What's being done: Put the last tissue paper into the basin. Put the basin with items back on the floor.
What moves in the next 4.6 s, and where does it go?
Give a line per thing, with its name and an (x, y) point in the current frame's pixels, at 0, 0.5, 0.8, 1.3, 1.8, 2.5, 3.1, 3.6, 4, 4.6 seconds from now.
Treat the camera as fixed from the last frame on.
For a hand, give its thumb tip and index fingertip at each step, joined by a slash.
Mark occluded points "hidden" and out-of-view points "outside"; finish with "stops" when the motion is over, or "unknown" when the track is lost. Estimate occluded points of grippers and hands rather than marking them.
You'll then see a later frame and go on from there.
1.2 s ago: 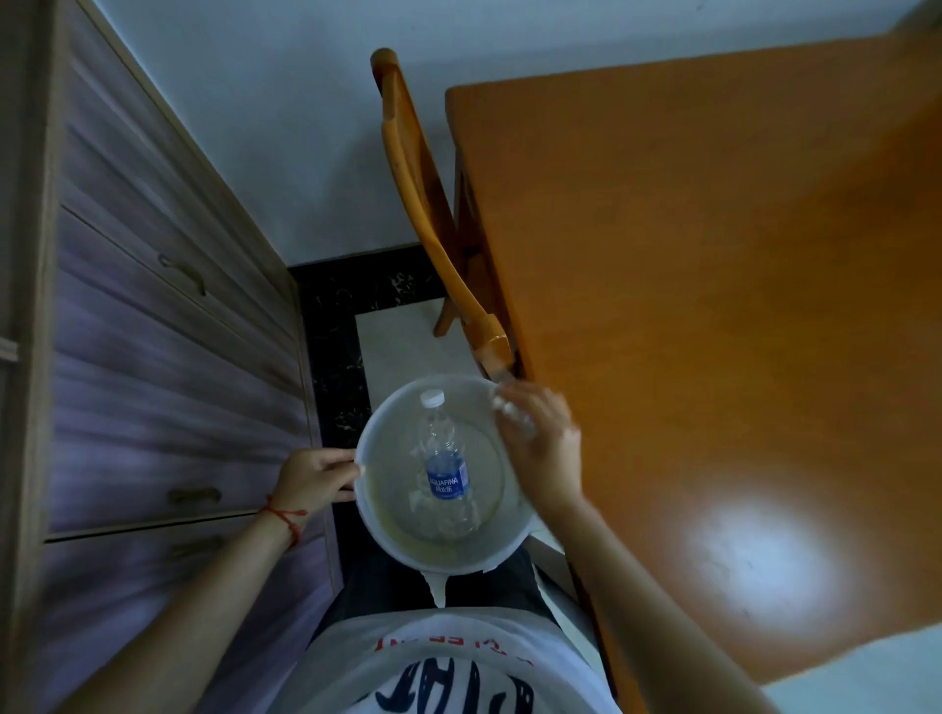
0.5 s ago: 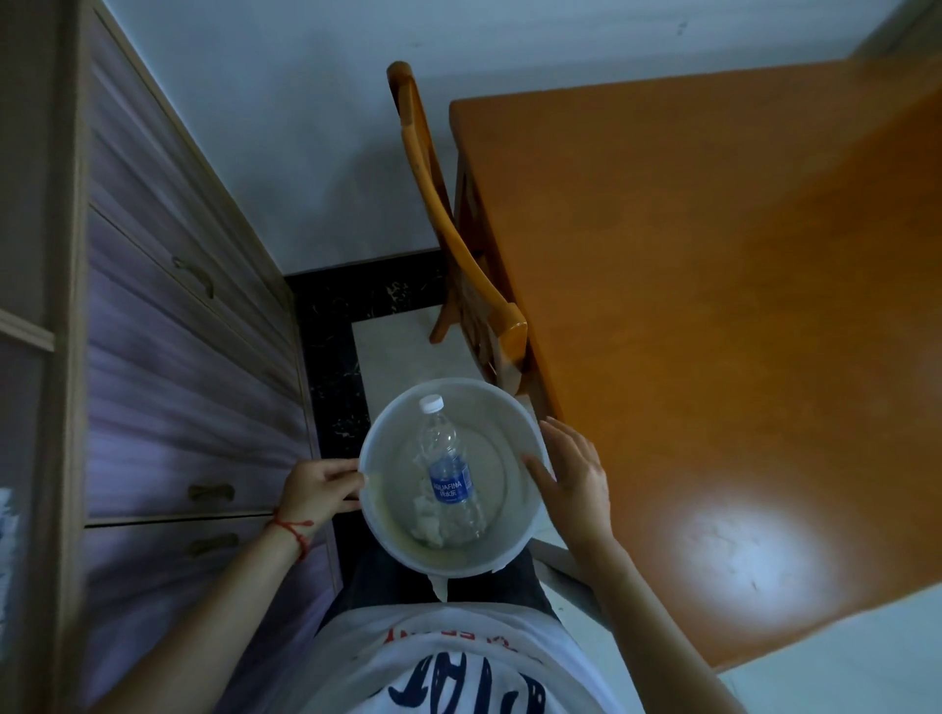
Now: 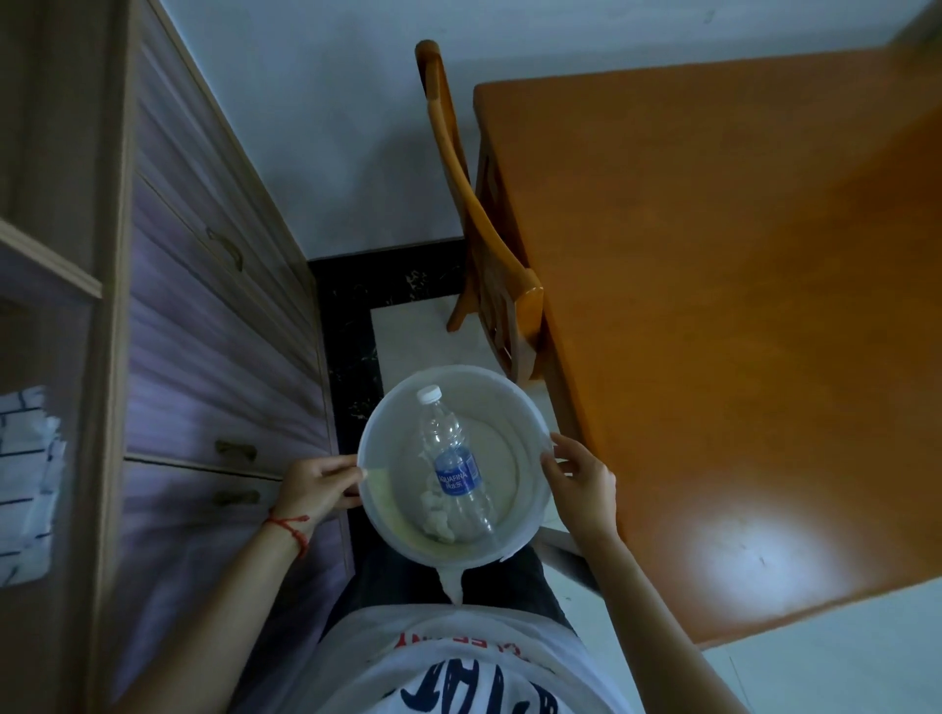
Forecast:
translucent plastic basin: (455, 467) (481, 564) (487, 618) outside outside outside outside outside outside outside
crumpled white tissue: (437, 521) (474, 635) (471, 686) outside outside outside outside outside outside outside
left hand: (365, 471)/(370, 460) (386, 586)/(383, 571) (386, 629)/(384, 609) (430, 693)/(429, 663) outside outside outside outside outside outside
right hand: (544, 450)/(547, 432) (576, 527)/(569, 507) (591, 599)/(588, 572) outside outside outside outside outside outside outside

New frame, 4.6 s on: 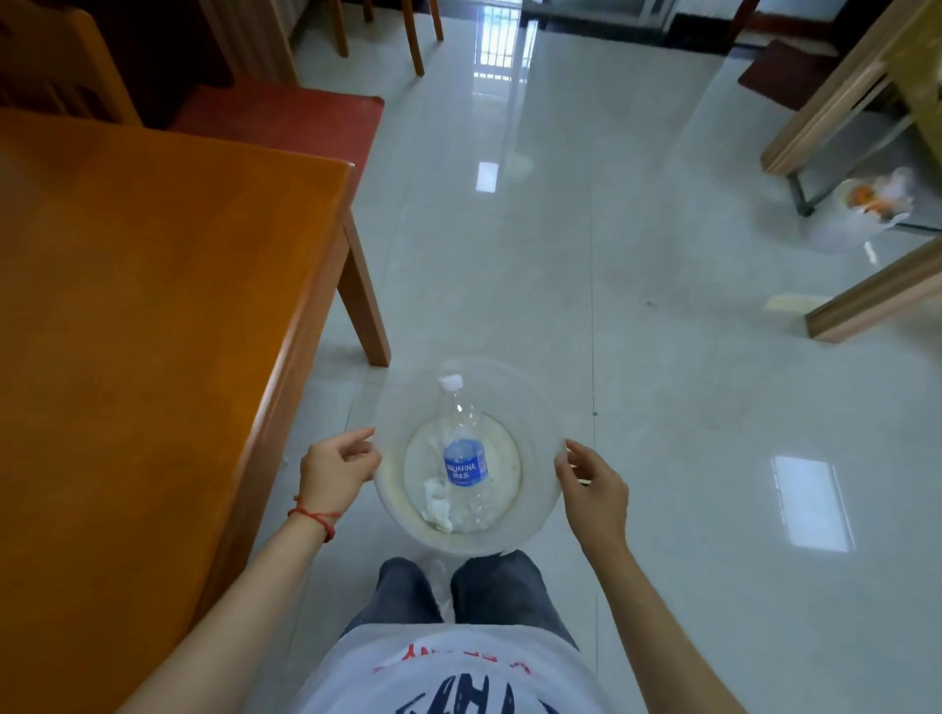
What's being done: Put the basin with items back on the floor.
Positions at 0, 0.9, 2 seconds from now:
translucent plastic basin: (467, 458) (454, 348) (416, 382)
crumpled white tissue: (437, 509) (445, 374) (410, 397)
left hand: (378, 449)/(367, 424) (398, 358)/(384, 349) (381, 389)/(374, 382)
right hand: (560, 452)/(559, 439) (511, 329)/(510, 328) (453, 380)/(453, 375)

